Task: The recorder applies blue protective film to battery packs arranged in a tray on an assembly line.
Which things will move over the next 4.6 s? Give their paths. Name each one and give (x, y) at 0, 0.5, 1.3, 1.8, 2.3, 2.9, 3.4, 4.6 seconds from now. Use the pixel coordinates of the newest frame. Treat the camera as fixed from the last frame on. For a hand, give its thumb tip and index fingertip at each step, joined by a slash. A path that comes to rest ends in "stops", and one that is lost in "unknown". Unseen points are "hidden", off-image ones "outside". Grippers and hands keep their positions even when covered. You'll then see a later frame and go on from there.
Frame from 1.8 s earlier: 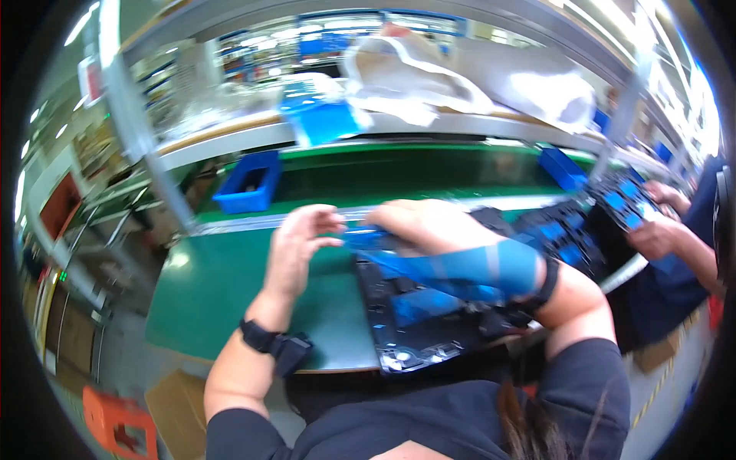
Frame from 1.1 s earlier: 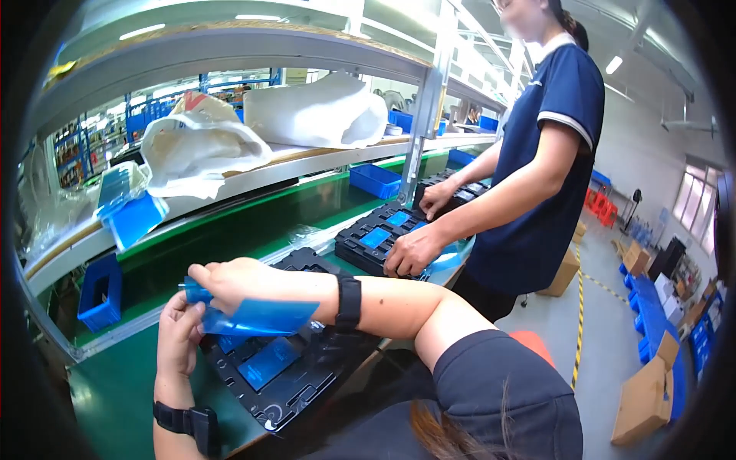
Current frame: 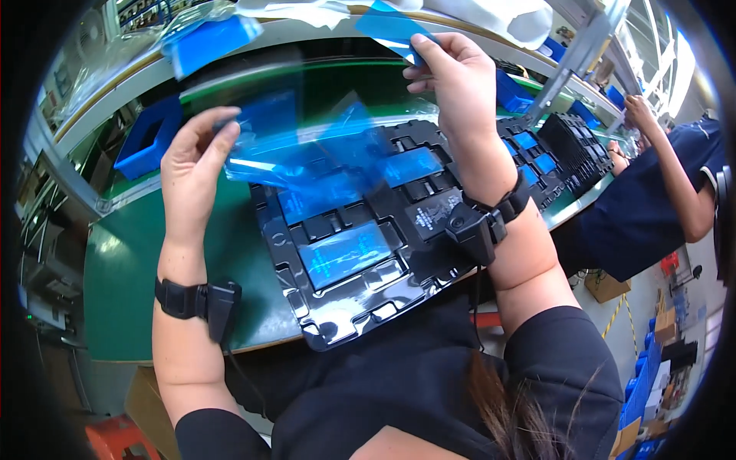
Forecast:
blue film sheet with clear backing: (297, 144) (222, 137) (290, 137) (270, 131) (250, 126) (250, 128) (252, 126) (271, 136)
small blue protective film piece: (391, 31) (328, 86) (440, 204) (435, 214) (437, 203) (433, 202) (433, 198) (435, 207)
left hand: (233, 128)/(232, 110) (166, 125)/(160, 114) (253, 141)/(262, 122) (248, 155)/(254, 143) (253, 150)/(256, 140) stops
right hand: (415, 36)/(414, 41) (354, 80)/(361, 86) (453, 194)/(464, 195) (447, 204)/(453, 203) (451, 194)/(457, 195) (452, 198)/(452, 195) (457, 193)/(450, 195) (450, 192)/(460, 193)

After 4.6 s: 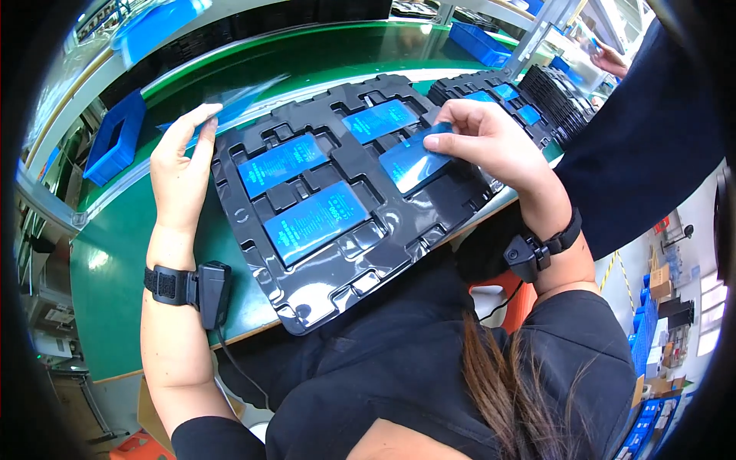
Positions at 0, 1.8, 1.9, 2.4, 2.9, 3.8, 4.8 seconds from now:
right hand: (430, 141)/(441, 142) (428, 152)/(438, 152) (428, 152)/(437, 152) (447, 147)/(444, 124) (461, 168)/(442, 143) (418, 174)/(408, 160) (437, 161)/(429, 150)

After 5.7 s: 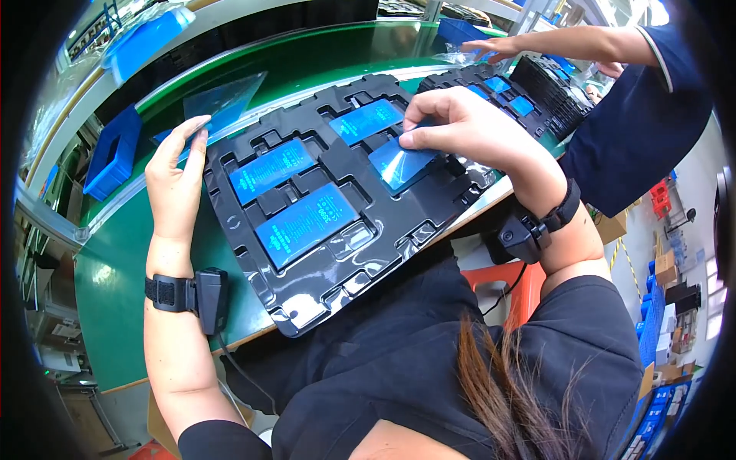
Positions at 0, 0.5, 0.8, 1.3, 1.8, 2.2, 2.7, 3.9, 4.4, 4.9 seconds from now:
blue film sheet with clear backing: (219, 109) (227, 111) (224, 108) (223, 110) (229, 110) (217, 114) (212, 117) (211, 118) (203, 124) (198, 130)
right hand: (406, 141)/(413, 136) (403, 150)/(410, 141) (403, 150)/(410, 142) (405, 156)/(409, 147) (411, 150)/(408, 114) (334, 356)/(280, 440) (279, 419)/outside (275, 15)/outside outside outside

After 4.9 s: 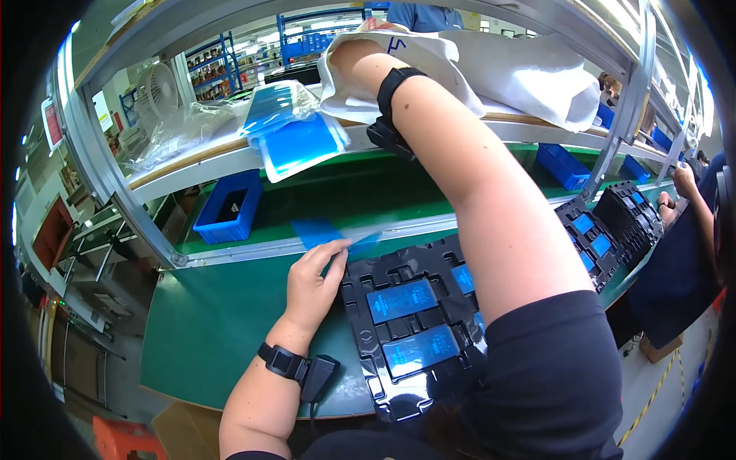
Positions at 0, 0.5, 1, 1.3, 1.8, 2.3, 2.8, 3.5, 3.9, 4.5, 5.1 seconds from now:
small blue protective film piece: (504, 315) (504, 315) (504, 315) (504, 315) (504, 315) (504, 315) (504, 315) (504, 315) (503, 308) (525, 306) (605, 259)
black tray of blue-filmed batteries: (443, 314) (443, 314) (443, 314) (443, 314) (443, 314) (443, 314) (443, 314) (443, 314) (453, 306) (462, 299) (565, 239)
white woven sack with blue writing: (397, 75) (398, 75) (393, 75) (396, 76) (396, 76) (374, 75) (397, 81) stops
left hand: (347, 254)/(350, 242) (347, 254)/(350, 243) (345, 251)/(348, 240) (342, 251)/(345, 241) (337, 254)/(339, 244) (334, 254)/(336, 244) (337, 251)/(338, 241) (339, 249)/(342, 238) (334, 245)/(336, 235) (329, 245)/(331, 236) (324, 249)/(326, 238)
right hand: (338, 89)/(348, 72) (336, 88)/(334, 83) (389, 97)/(368, 60) (397, 147)/(378, 100) (473, 202)/(453, 146) (434, 86)/(405, 68) (434, 128)/(403, 104) (528, 309)/(542, 269) (533, 294)/(526, 284) (566, 290)/(554, 264) (630, 269)/(623, 250)

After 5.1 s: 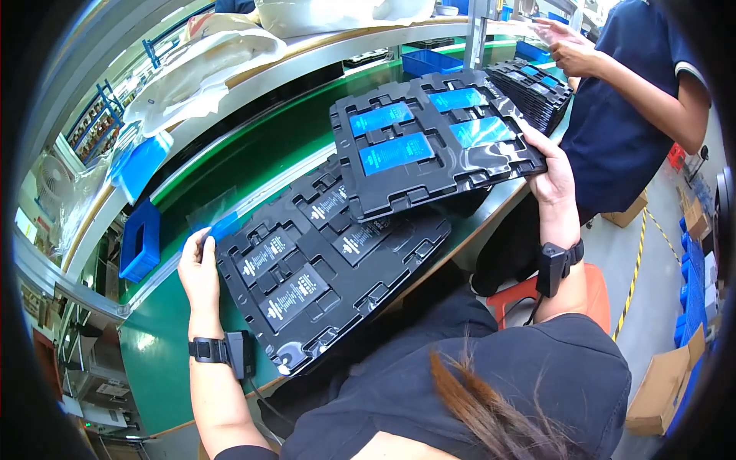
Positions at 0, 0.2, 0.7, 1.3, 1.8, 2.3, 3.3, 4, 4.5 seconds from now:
small blue protective film piece: (482, 131) (447, 158) (370, 209) (362, 221) (364, 220) (367, 222) (367, 206) (394, 151) (493, 103)
black tray of blue-filmed batteries: (428, 129) (391, 164) (318, 225) (308, 240) (311, 241) (315, 243) (317, 232) (340, 179) (456, 109)
right hand: (528, 134)/(512, 118) (497, 149)/(480, 135) (413, 189)/(409, 180) (407, 196)/(401, 180) (407, 188)/(405, 176) (403, 199)/(418, 184) (417, 137)/(403, 143) (442, 137)/(430, 135) (519, 98)/(516, 99)

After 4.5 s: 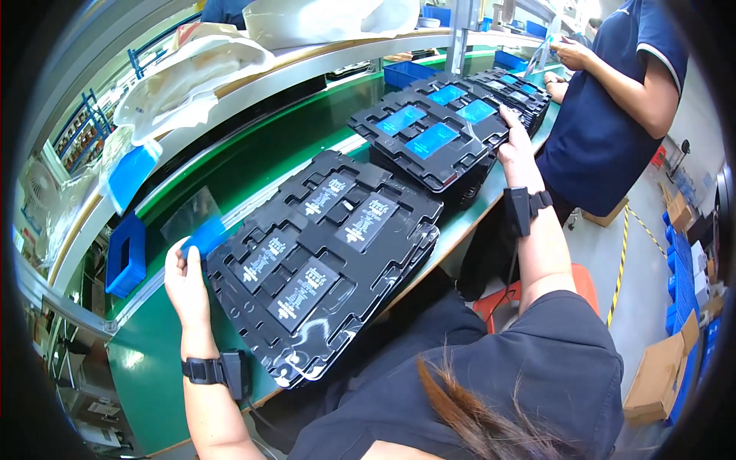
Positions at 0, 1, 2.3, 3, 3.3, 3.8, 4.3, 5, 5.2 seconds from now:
blue film sheet with clear backing: (198, 228) (199, 231) (201, 225) (201, 224) (196, 230) (174, 242) (177, 236) (147, 252) (138, 278)
small blue protective film piece: (476, 112) (474, 140) stops
black tray of blue-filmed batteries: (439, 118) (447, 133) (445, 146) stops
stack of black trays with bare batteries: (320, 247) (320, 247) (310, 249) (309, 258) (292, 274) (267, 274) stops
left hand: (191, 248)/(188, 238) (192, 253)/(189, 242) (196, 249)/(195, 241) (196, 246)/(198, 240) (188, 251)/(190, 246) (169, 261)/(170, 257) (166, 261)/(170, 252) (130, 262)/(127, 254) (124, 294)/(115, 282)
right hand: (501, 106)/(499, 107) (437, 183)/(443, 156) (428, 192)/(427, 165) (428, 225)/(417, 192) (406, 243)/(391, 209) (394, 224)/(418, 152) (411, 199)/(423, 173) (409, 218)/(411, 198) (414, 211)/(417, 193)

